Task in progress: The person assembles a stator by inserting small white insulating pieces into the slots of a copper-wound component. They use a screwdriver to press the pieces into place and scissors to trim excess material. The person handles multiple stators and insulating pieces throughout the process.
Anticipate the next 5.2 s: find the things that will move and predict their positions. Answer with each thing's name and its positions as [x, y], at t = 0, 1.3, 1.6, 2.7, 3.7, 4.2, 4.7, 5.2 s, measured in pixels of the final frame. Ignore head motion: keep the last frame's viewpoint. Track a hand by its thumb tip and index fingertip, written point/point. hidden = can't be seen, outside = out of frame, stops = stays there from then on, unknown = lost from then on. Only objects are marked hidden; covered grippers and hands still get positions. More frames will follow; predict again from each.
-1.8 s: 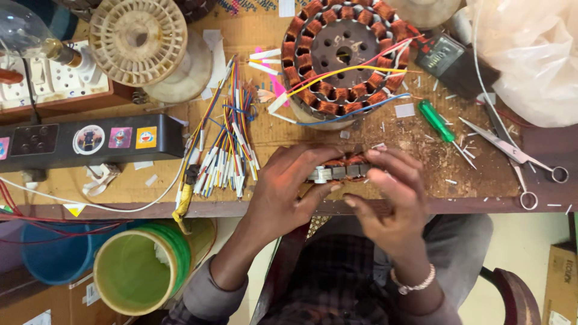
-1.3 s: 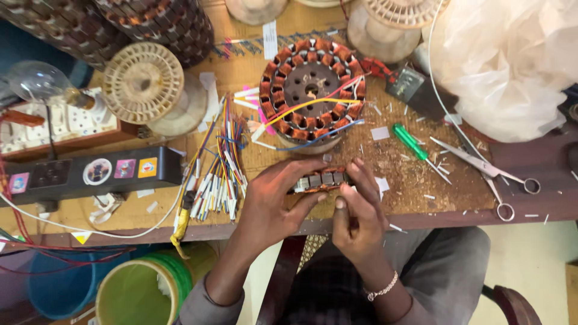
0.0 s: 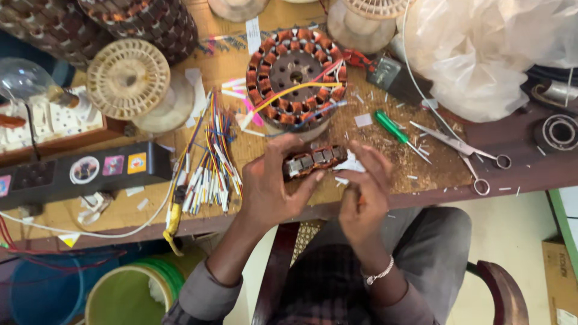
steel scissors: [463, 149] [463, 149] [461, 157] [471, 159] [373, 231] [370, 235] [364, 233] [434, 210]
small white insulating piece: hidden hidden hidden [355, 202] [368, 198] [362, 200] [355, 199] [354, 209]
left hand: [323, 171]/[297, 133] [293, 170]/[256, 149] [353, 216]/[355, 193] [346, 214]/[351, 203] [364, 195]/[364, 189] [358, 196]/[359, 193] [352, 194]/[355, 193] [351, 206]/[349, 198]
right hand: [355, 181]/[343, 171] [476, 190]/[479, 178] [474, 186]/[480, 173] [476, 200]/[506, 173] [368, 285]/[357, 255] [368, 291]/[355, 260] [363, 285]/[356, 262] [397, 253]/[383, 217]

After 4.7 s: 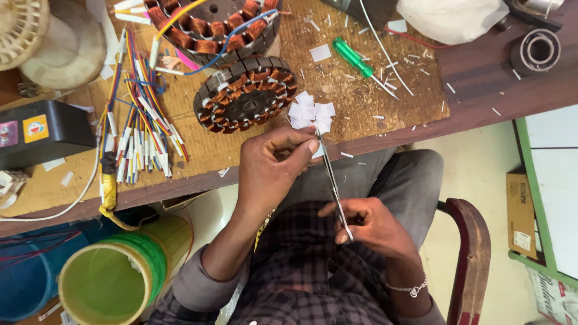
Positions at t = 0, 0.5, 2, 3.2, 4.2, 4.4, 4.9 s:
steel scissors: [333, 188] [405, 154] [333, 201] [451, 79] stops
small white insulating piece: [317, 150] [316, 161] [325, 161] [313, 167] [301, 160] [301, 154] [318, 165]
left hand: [313, 144]/[316, 143] [312, 158]/[310, 150] [322, 155]/[324, 154] [304, 168]/[306, 161] [293, 164]/[291, 161] [301, 164]/[298, 151] [312, 170]/[309, 162]
right hand: [334, 241]/[327, 219] [364, 205]/[352, 168] [324, 251]/[322, 236] [322, 169]/[323, 156] [309, 159]/[309, 151] [311, 151]/[311, 148] [323, 162]/[324, 152]

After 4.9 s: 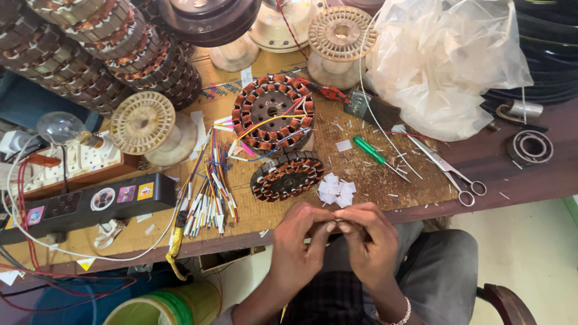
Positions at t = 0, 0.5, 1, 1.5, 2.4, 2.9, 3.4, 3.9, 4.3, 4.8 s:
small white insulating piece: [336, 221] [324, 223] [317, 229] [312, 218] [314, 226] [309, 240] [329, 185] [298, 176] [287, 197] [303, 200]
left hand: [331, 224]/[329, 217] [315, 229]/[318, 220] [314, 232]/[315, 228] [306, 219]/[304, 217] [305, 231]/[304, 221] [306, 244]/[301, 229] [289, 203]/[284, 189] [288, 193]/[262, 165] [291, 195]/[279, 173] [292, 192]/[290, 166]
right hand: [341, 220]/[342, 212] [328, 227]/[334, 219] [320, 232]/[324, 222] [315, 222]/[319, 211] [320, 231]/[320, 228] [318, 235]/[322, 237] [331, 184]/[340, 181] [298, 175]/[308, 171] [289, 194]/[301, 192] [307, 200]/[319, 196]

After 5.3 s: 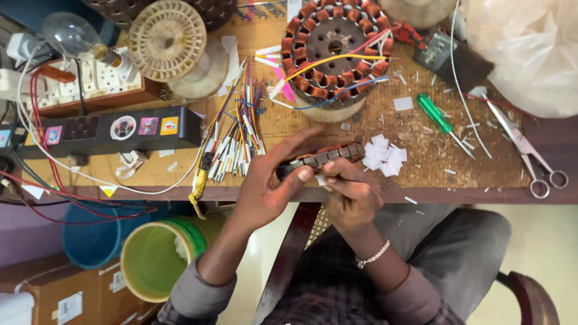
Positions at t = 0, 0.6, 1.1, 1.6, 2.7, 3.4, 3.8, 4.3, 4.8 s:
small copper-wound stator: [320, 159] [325, 158] [338, 155] [336, 153] [337, 158] [337, 153] [341, 152] [341, 153] [341, 147]
small white insulating piece: [322, 180] [358, 171] [362, 167] [352, 164] [362, 169] [351, 161] [353, 159] [352, 159] [346, 153]
left hand: [315, 174]/[319, 131] [327, 173]/[329, 142] [338, 172]/[334, 141] [338, 172]/[335, 143] [346, 175]/[331, 156] [346, 170]/[332, 150] [335, 166]/[336, 150] [337, 163]/[335, 148] [327, 165]/[332, 140]
right hand: [324, 176]/[340, 179] [361, 168]/[372, 167] [363, 162]/[373, 160] [365, 163]/[359, 161] [370, 165]/[374, 162] [364, 169]/[359, 163] [366, 173]/[357, 163] [364, 168]/[355, 162] [358, 159]/[347, 155]

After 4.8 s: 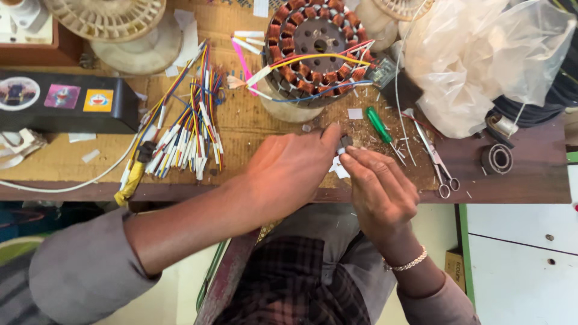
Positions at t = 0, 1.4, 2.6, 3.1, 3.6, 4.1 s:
small copper-wound stator: [331, 146] [318, 168] [321, 162] [315, 163] [315, 170] [317, 170]
small white insulating piece: [341, 151] [317, 180] [328, 172] [323, 170] [323, 181] [328, 180]
left hand: [311, 164]/[322, 139] [283, 181]/[319, 143] [307, 181]/[322, 132] [319, 179]/[307, 145] [328, 185]/[309, 155] [325, 187]/[312, 154]
right hand: [349, 158]/[346, 152] [326, 180]/[337, 141] [331, 180]/[338, 145] [325, 175]/[334, 144] [321, 181]/[333, 152] [325, 181]/[336, 153]

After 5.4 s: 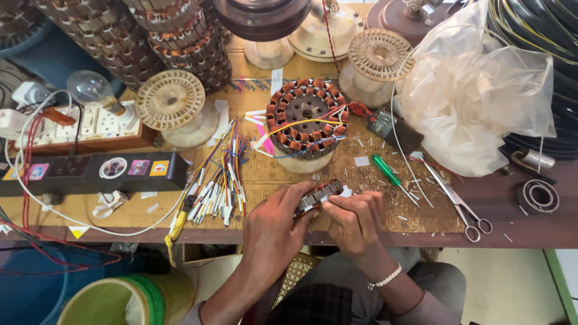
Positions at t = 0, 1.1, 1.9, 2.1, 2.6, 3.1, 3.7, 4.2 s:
small copper-wound stator: [316, 199] [300, 194] [305, 191] [312, 194] stops
small white insulating piece: [323, 201] [324, 194] [326, 200] [326, 202] [328, 206] [329, 199] [330, 190] [328, 185]
left hand: [312, 215]/[308, 184] [286, 189]/[297, 172] [304, 204]/[303, 176] [312, 204]/[311, 176] [311, 202]/[314, 172] [313, 197]/[317, 174] stops
right hand: [330, 202]/[327, 203] [325, 194]/[326, 188] [312, 206]/[319, 205] [319, 210]/[328, 208] [328, 208]/[337, 207] [337, 210]/[344, 209] [334, 190]/[336, 186] [334, 192]/[330, 186]

